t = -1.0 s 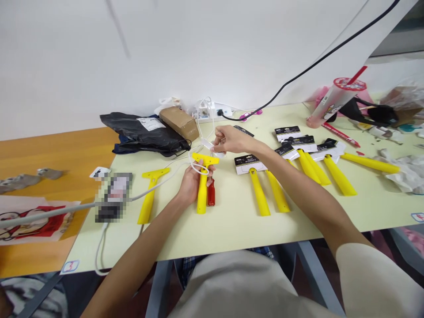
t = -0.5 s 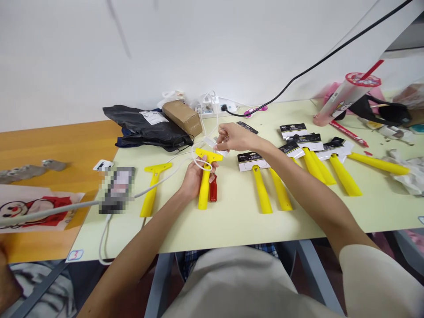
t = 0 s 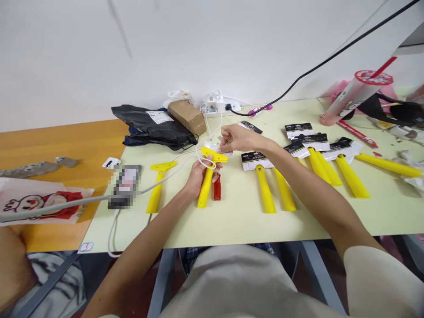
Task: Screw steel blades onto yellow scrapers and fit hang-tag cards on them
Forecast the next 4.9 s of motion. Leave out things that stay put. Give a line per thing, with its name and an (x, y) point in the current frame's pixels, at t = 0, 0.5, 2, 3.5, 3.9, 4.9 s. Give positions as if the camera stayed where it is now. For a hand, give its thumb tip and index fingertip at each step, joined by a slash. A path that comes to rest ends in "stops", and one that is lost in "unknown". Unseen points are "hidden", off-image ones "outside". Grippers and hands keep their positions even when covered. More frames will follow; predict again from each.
yellow scraper: (207, 178) (209, 180) (207, 176) (206, 168) (210, 175) (216, 180)
left hand: (215, 156)/(214, 163) (218, 160)/(216, 165) (212, 154)/(211, 158) (206, 147)/(208, 155) (215, 154)/(215, 162) (223, 159)/(225, 166)
right hand: (220, 153)/(230, 136) (220, 155)/(230, 136) (221, 147)/(231, 136) (231, 138)/(230, 138) (220, 156)/(220, 153) (226, 162)/(231, 153)

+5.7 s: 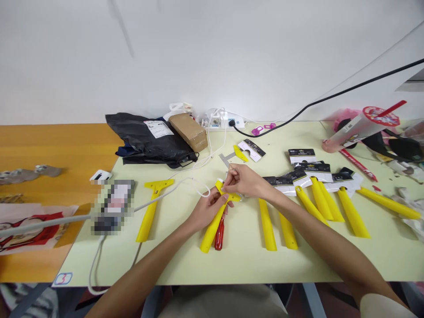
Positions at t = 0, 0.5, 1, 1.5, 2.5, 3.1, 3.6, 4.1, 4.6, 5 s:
yellow scraper: (216, 218) (215, 211) (214, 210) (215, 206) (213, 207) (213, 206) (213, 205) (224, 182) (222, 180) (206, 197)
steel scraper blade: hidden (223, 178) (216, 176) (213, 174) (217, 176) (218, 176) (217, 175) stops
left hand: (229, 194)/(228, 196) (223, 188)/(224, 190) (222, 185)/(222, 189) (221, 185)/(219, 187) (221, 185)/(220, 187) (219, 183)/(215, 188) (222, 185)/(212, 175) (237, 185)/(237, 170) (229, 181)/(230, 167) (216, 185)/(209, 176)
right hand: (226, 191)/(237, 176) (227, 183)/(243, 173) (226, 186)/(241, 176) (226, 187)/(242, 178) (219, 186)/(234, 178) (230, 163)/(239, 171) (222, 183)/(241, 172) (231, 172)/(252, 160) (239, 172)/(254, 172) (228, 200)/(235, 206)

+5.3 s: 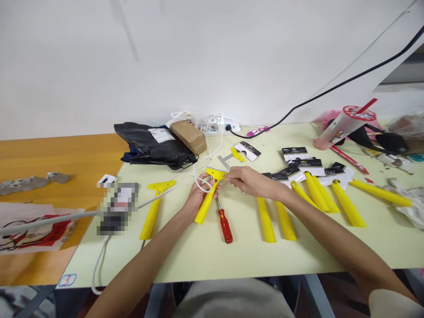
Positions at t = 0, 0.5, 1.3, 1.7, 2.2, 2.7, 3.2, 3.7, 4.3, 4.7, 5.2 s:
left hand: (219, 181)/(211, 176) (217, 185)/(211, 176) (214, 189)/(211, 176) (215, 188)/(211, 178) (215, 187)/(208, 178) (215, 185)/(208, 178) (215, 187)/(209, 178) (217, 188)/(211, 181) (219, 192)/(213, 181) (220, 191)/(215, 182) (216, 188)/(211, 179)
right hand: (229, 179)/(226, 186) (228, 174)/(228, 175) (225, 183)/(225, 178) (228, 180)/(230, 178) (230, 181)/(234, 173) (254, 211)/(256, 206) (247, 211)/(247, 212) (230, 178)/(228, 181) (224, 187)/(232, 183) (227, 185)/(234, 184) (221, 185)/(233, 175)

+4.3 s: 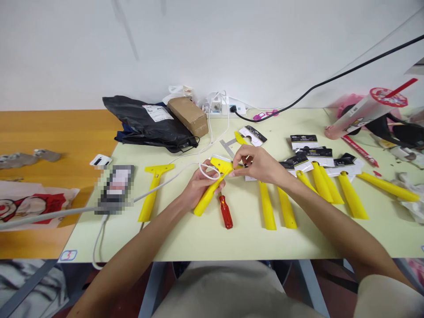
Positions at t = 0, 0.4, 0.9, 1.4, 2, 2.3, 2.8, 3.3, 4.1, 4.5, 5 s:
yellow scraper: (210, 189) (212, 189) (208, 186) (209, 185) (201, 178) (200, 176) (202, 178) (205, 179) stops
red-handled screwdriver: (224, 205) (224, 205) (224, 205) (224, 205) (223, 206) (217, 206) (263, 103) (253, 113) (252, 115) (253, 120) (247, 140)
steel scraper blade: (223, 158) (225, 158) (223, 157) (222, 155) (208, 148) (206, 146) (209, 147) (212, 149) (212, 149) (212, 149) (215, 152)
left hand: (221, 179)/(215, 167) (223, 177)/(217, 167) (219, 174)/(213, 164) (216, 173)/(210, 163) (207, 167)/(198, 158) (205, 164)/(196, 156) (207, 166)/(200, 157) (209, 167)/(202, 158) (209, 168)/(201, 158) (210, 169)/(201, 158) (213, 170)/(205, 160)
right hand: (227, 173)/(236, 169) (230, 172)/(238, 171) (224, 171)/(237, 161) (223, 164)/(232, 163) (221, 206)/(217, 209) (216, 216)/(218, 219) (259, 125)/(281, 36) (249, 128)/(253, 76) (248, 133)/(254, 79) (238, 136)/(253, 103) (246, 160)/(236, 136)

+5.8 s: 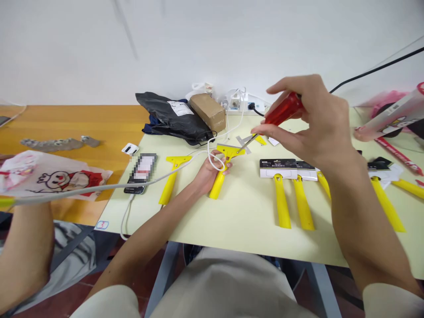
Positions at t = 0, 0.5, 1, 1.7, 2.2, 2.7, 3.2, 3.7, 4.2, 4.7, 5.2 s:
red-handled screwdriver: (274, 118) (267, 121) (278, 119) (284, 119) (289, 121) (289, 125) (302, 126) (310, 118) (287, 120) (319, 221) (264, 211)
right hand: (259, 134)/(263, 93) (259, 136)/(258, 95) (262, 133)/(266, 104) (262, 133)/(267, 111) (262, 133)/(267, 112) (263, 133)/(266, 116) (264, 132)/(269, 120) (263, 136)/(266, 119) (259, 135)/(266, 113) (292, 202)/(299, 208) (247, 216)/(247, 203)

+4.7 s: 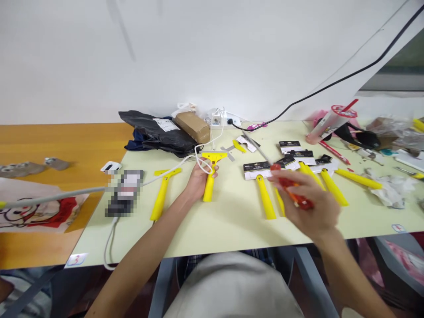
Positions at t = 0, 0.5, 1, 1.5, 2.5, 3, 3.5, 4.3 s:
yellow scraper: (211, 178) (212, 180) (214, 181) (215, 179) (232, 139) (225, 149) (227, 152) (237, 159)
red-handled screwdriver: (282, 177) (253, 201) (248, 200) stops
black and white hang-tag card: (290, 146) (290, 146) (288, 146) (268, 139) (239, 169) (237, 175) (236, 178) (237, 153)
steel scraper blade: (215, 151) (216, 153) (220, 155) (220, 153) (232, 117) hidden hidden (250, 126)
left hand: (215, 167)/(207, 161) (217, 169)/(209, 161) (219, 170)/(212, 162) (219, 168)/(212, 162) (238, 133)/(223, 129) (230, 136)/(216, 133) (235, 138)/(219, 130) (248, 145)/(242, 133)
right hand: (272, 190)/(276, 190) (239, 216)/(238, 203) (279, 145)/(280, 141) (261, 133)/(261, 135) (241, 162)/(239, 164) (235, 169)/(230, 174) (238, 171)/(232, 176) (247, 148)/(237, 150)

